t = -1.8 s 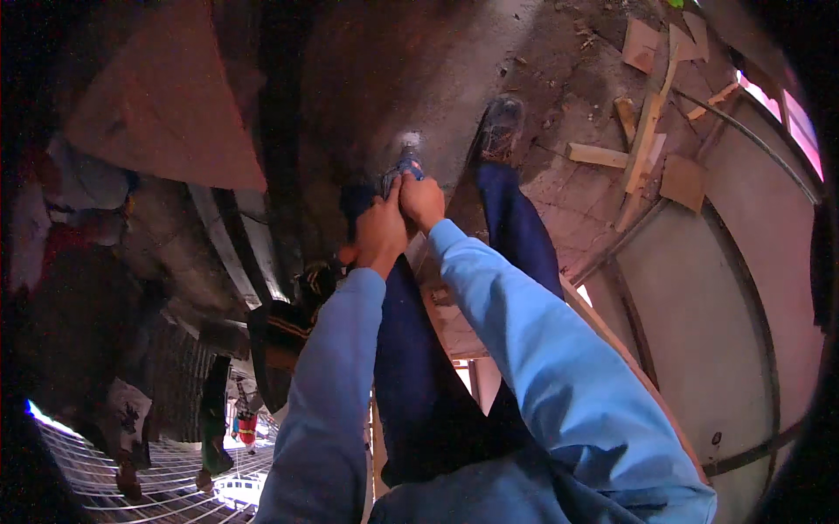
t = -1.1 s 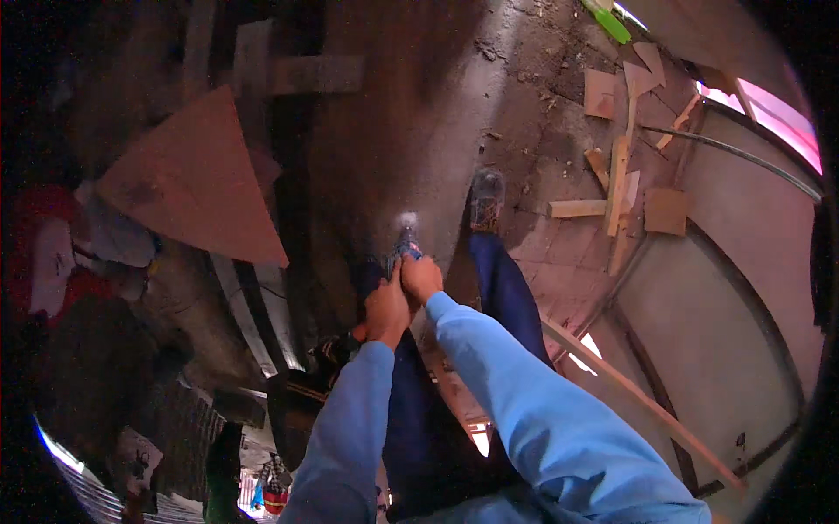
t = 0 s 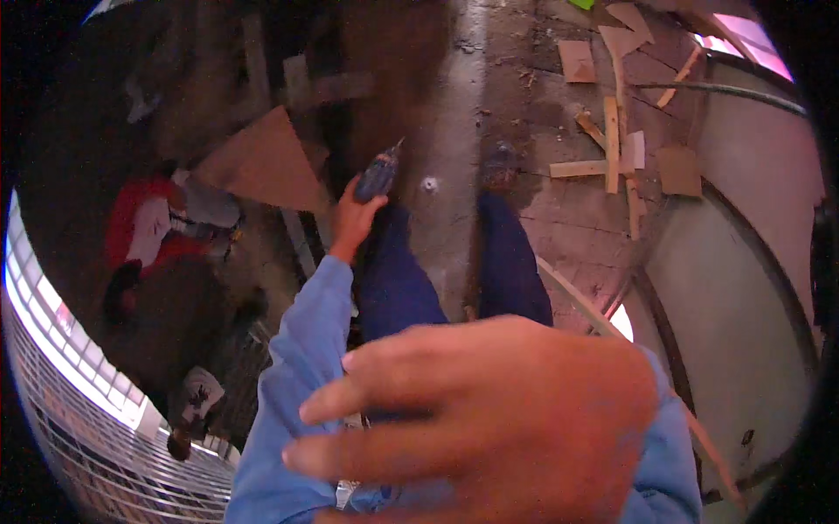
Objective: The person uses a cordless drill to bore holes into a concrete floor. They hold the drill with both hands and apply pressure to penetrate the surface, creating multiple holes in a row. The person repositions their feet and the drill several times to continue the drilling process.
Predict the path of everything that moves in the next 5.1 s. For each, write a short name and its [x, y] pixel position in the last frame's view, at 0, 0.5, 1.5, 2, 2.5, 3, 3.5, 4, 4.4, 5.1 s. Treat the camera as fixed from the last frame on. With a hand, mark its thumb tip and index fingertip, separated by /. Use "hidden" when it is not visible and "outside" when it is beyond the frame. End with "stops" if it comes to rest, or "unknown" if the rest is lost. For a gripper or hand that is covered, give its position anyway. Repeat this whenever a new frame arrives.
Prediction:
blue and orange power drill: [375, 179] [386, 126] [399, 67] [409, 46] [419, 30] [410, 32] [418, 30] stops
left hand: [383, 198]/[362, 177] [396, 146]/[378, 123] [410, 78]/[388, 67] [422, 56]/[400, 44] [431, 30]/[412, 26] [434, 35]/[414, 25] [431, 26]/[424, 24] [429, 19]/[424, 18] [425, 17]/[422, 20] [429, 25]/[424, 23]
right hand: [463, 504]/[322, 486] [409, 196]/[405, 168] [544, 189]/[566, 157] [544, 187]/[566, 157] [556, 143]/[571, 114] [419, 18]/[427, 34] [424, 14]/[418, 31] [422, 15]/[426, 30] [424, 12]/[423, 27] [430, 15]/[423, 31]

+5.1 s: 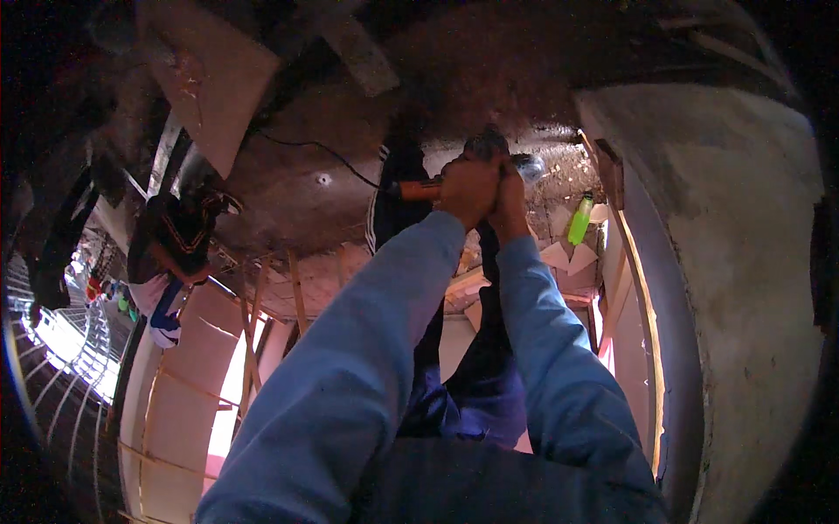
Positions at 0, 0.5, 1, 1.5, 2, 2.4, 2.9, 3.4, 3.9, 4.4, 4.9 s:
left hand: [489, 173]/[491, 155] [492, 177]/[492, 155] [467, 168]/[472, 158] [466, 162]/[470, 149] [481, 172]/[480, 156] [487, 176]/[490, 158] [488, 176]/[491, 149] [490, 173]/[493, 145] [488, 169]/[491, 146] stops

